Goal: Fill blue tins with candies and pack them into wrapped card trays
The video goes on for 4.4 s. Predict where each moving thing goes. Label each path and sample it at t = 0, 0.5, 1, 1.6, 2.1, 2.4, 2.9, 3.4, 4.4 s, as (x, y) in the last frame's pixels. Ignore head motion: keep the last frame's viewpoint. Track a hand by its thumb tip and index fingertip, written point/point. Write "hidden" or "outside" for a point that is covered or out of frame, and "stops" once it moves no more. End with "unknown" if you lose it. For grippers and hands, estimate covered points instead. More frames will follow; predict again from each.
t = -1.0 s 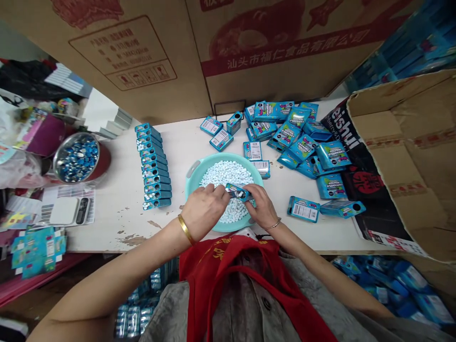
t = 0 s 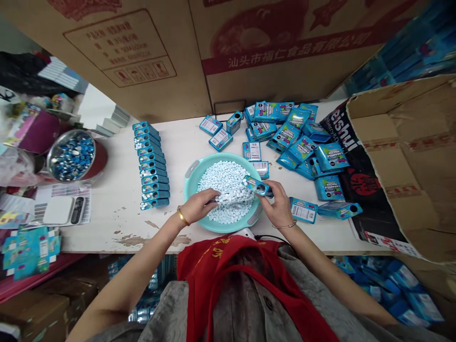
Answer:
narrow metal scoop: (229, 199) (232, 198) (246, 203) (160, 214) (200, 211) (222, 204) (220, 200) (218, 194) (235, 192)
blue candy tin: (259, 187) (236, 197) (239, 210) (160, 218) (154, 214) stops
blue candy tin: (303, 211) (303, 211) (303, 211) (290, 201) (269, 195) (263, 195) (251, 183) (227, 194) (263, 182)
left hand: (218, 203)/(222, 197) (221, 204)/(222, 207) (233, 215)/(232, 204) (152, 227)/(152, 222) (191, 217)/(194, 214) (221, 208)/(222, 205) unknown
right hand: (261, 195)/(261, 183) (245, 205)/(239, 193) (246, 214)/(246, 196) (283, 200)/(290, 192) (269, 189)/(269, 184) (263, 189)/(264, 184) (249, 188)/(252, 176) (229, 201)/(222, 188) (259, 191)/(266, 180)

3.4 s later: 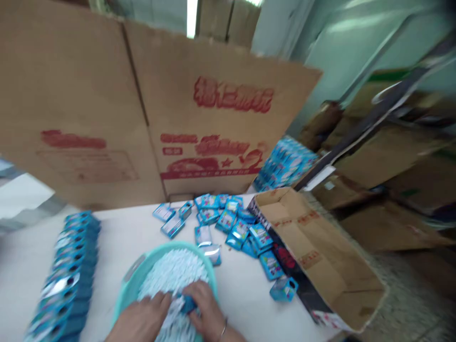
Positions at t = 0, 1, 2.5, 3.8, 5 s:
narrow metal scoop: (175, 306) (196, 296) (190, 298) (175, 301) hidden
blue candy tin: (185, 303) (223, 277) (223, 280) (221, 283) (197, 308)
left hand: (156, 316)/(172, 304) (181, 311)/(188, 298) (186, 309)/(193, 298) (166, 308)/(171, 306) (179, 325)/(183, 317)
right hand: (188, 315)/(180, 294) (220, 290)/(225, 273) (222, 290)/(225, 275) (222, 293)/(223, 278) (204, 320)/(196, 302)

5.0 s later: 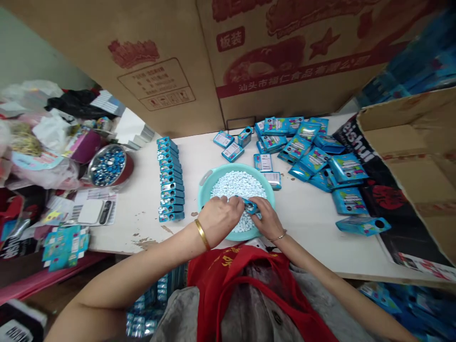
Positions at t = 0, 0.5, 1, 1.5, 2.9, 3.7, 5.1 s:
narrow metal scoop: hidden (217, 210) (178, 132) (185, 131) (237, 199) (241, 192) (241, 193)
blue candy tin: (249, 205) (214, 221) (177, 140) (182, 138) stops
blue candy tin: (245, 137) (245, 137) (245, 137) (242, 141) (259, 212) (248, 198) (249, 195)
left hand: (235, 208)/(238, 206) (213, 225)/(208, 215) (176, 140)/(175, 137) (183, 139)/(182, 135) (234, 201)/(236, 196) (229, 195)/(243, 188) (227, 194)/(235, 190)
right hand: (255, 213)/(249, 201) (225, 228)/(223, 208) (244, 148)/(250, 136) (240, 139)/(245, 128) (261, 213)/(265, 207) (253, 204)/(246, 191) (257, 202)/(251, 189)

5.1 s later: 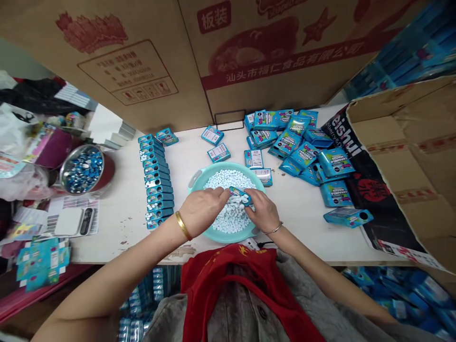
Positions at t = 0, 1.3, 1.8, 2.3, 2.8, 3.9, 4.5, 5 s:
narrow metal scoop: (232, 199) (230, 205) (230, 205) (230, 205) (230, 206) (197, 150) (167, 140) (214, 219)
blue candy tin: (240, 197) (250, 191) (242, 199) (252, 189) (251, 193) (191, 148) (163, 137) (166, 139)
blue candy tin: (219, 153) (219, 153) (219, 153) (219, 153) (219, 153) (219, 153) (214, 150) (258, 176)
left hand: (218, 201)/(226, 196) (219, 210)/(223, 204) (224, 204)/(238, 192) (224, 203)/(229, 200) (221, 211)/(225, 204) (192, 161)/(190, 155) (168, 146)/(164, 139) (202, 221)/(208, 222)
right hand: (249, 204)/(242, 191) (254, 198)/(253, 186) (247, 205)/(240, 192) (255, 199)/(255, 187) (255, 200)/(255, 188) (214, 162)/(214, 148) (212, 160)/(209, 141) (276, 165)/(259, 163)

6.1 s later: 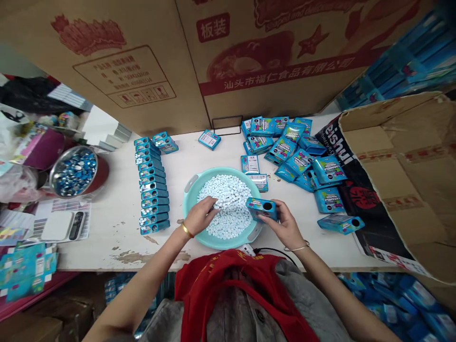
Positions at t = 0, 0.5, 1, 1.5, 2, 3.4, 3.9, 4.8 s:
narrow metal scoop: (227, 204) (218, 194) (211, 185) (234, 212) (231, 208) (228, 210) (226, 198) (230, 214)
blue candy tin: (262, 208) (226, 210) (249, 197) (259, 197) (239, 205) (241, 202) (240, 202) (254, 197)
left hand: (218, 211)/(219, 206) (211, 214)/(218, 212) (216, 198)/(216, 193) (222, 219)/(227, 212) (216, 213)/(224, 205) (217, 216)/(221, 210) (213, 204)/(216, 202) (221, 219)/(225, 212)
right hand: (261, 217)/(266, 205) (237, 210)/(231, 200) (246, 208)/(249, 198) (256, 206)/(265, 196) (247, 213)/(242, 202) (249, 210)/(246, 199) (248, 210)/(244, 199) (255, 205)/(258, 195)

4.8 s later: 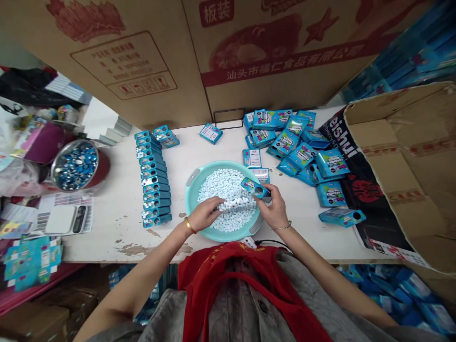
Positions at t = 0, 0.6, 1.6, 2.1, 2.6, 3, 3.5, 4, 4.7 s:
narrow metal scoop: (232, 205) hidden (165, 143) (196, 172) (216, 189) (233, 205) (232, 200) (214, 184) (232, 207)
blue candy tin: (256, 189) (239, 196) (165, 147) (167, 144) stops
blue candy tin: (210, 133) (210, 133) (201, 134) (224, 143) (268, 197) (265, 193) (239, 198) (244, 194) (256, 189)
left hand: (223, 211)/(227, 204) (226, 207)/(234, 199) (162, 151)/(162, 146) (187, 179)/(191, 175) (220, 204)/(227, 200) (221, 211)/(227, 205) (215, 204)/(225, 201) (204, 190)/(211, 187) (221, 213)/(227, 206)
right hand: (257, 197)/(260, 186) (248, 206)/(243, 195) (198, 144)/(205, 128) (225, 154)/(229, 134) (270, 197)/(273, 189) (264, 201)/(269, 188) (247, 206)/(239, 193) (252, 202)/(247, 189) (256, 197)/(257, 185)

